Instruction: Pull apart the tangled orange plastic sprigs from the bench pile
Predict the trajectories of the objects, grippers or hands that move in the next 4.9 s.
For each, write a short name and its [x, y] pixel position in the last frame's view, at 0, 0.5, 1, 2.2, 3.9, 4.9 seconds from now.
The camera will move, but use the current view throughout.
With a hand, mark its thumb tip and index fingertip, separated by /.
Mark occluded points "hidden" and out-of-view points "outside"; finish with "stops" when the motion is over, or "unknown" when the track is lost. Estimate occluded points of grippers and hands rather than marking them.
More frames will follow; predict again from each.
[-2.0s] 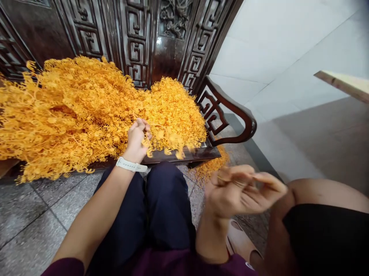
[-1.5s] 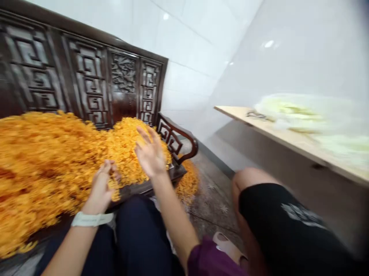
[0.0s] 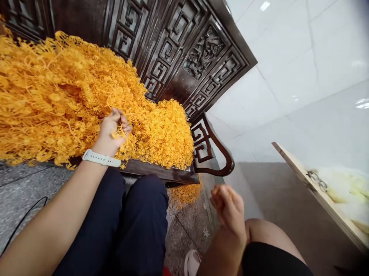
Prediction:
orange plastic sprig: [122, 132] [132, 144] [149, 158] [181, 182] [145, 144] [163, 157]
left hand: [119, 109]/[120, 112] [138, 117]/[138, 123] [154, 123]/[150, 131] [170, 165]/[157, 177] [149, 120]/[144, 127] [165, 139]/[162, 140]
right hand: [228, 194]/[223, 205] [189, 122]/[187, 124] [177, 145]/[167, 144] [223, 139]/[201, 135] unknown

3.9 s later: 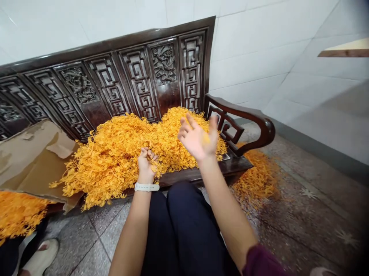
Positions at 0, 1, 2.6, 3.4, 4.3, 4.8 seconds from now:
orange plastic sprig: [153, 161] [170, 164] [158, 164] [161, 167] [158, 165] [158, 164]
left hand: [146, 144]/[146, 150] [163, 150]/[160, 152] [154, 148]/[150, 148] [150, 144]/[151, 148] [144, 144]/[146, 149] [148, 148]/[145, 150]

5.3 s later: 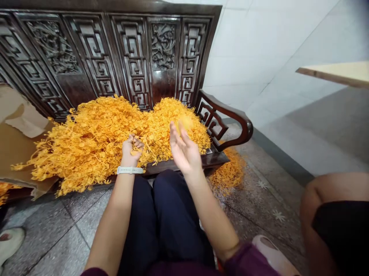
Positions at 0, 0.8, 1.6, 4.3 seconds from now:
orange plastic sprig: [143, 150] [155, 153] [166, 152] [156, 145]
left hand: [135, 134]/[133, 137] [156, 135]/[156, 140] [161, 140]/[159, 143] [149, 134]/[149, 133]

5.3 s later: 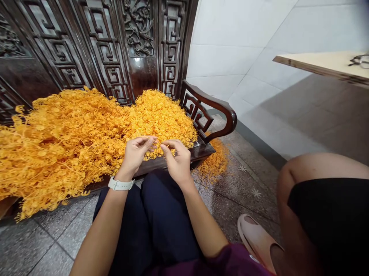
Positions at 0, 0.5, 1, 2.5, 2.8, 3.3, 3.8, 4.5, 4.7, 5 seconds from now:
orange plastic sprig: [157, 146] [159, 169] [141, 147] [152, 168] [160, 166] [167, 170] [158, 156] [135, 140] [136, 140] [140, 136]
left hand: [155, 138]/[156, 139] [156, 143]/[154, 146] [137, 131]/[138, 133] [149, 140]/[144, 141] [160, 137]/[159, 141] [168, 141]/[169, 144] unknown
right hand: [163, 146]/[161, 145] [170, 163]/[165, 168] [151, 151]/[156, 161] [156, 176]/[161, 188] [167, 180]/[168, 194] [172, 179]/[174, 193] [164, 182]/[167, 190] [187, 228]/[187, 226] [166, 117]/[160, 123] [159, 137]/[165, 133]

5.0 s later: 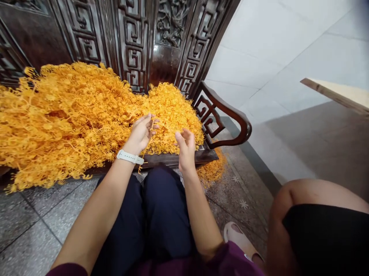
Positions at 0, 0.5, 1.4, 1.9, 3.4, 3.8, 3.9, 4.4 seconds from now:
orange plastic sprig: [153, 129] [153, 143] [157, 155] hidden hidden [139, 136] [139, 136] [158, 138]
left hand: [153, 115]/[154, 117] [152, 114]/[153, 118] [155, 124]/[156, 127] unknown
right hand: [177, 133]/[181, 130] [161, 150]/[164, 158] [159, 173]/[167, 188] [167, 254]/[171, 255] unknown

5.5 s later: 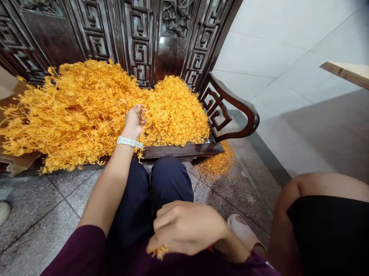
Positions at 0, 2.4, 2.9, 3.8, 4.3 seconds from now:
left hand: [141, 104]/[141, 104] [186, 128]/[180, 129] [184, 131]/[181, 132] [129, 123]/[125, 117] [96, 92]/[95, 95]
right hand: [160, 260]/[152, 263] [198, 156]/[202, 156] [181, 149]/[179, 144] [164, 164]/[158, 165] [149, 165]/[145, 166]

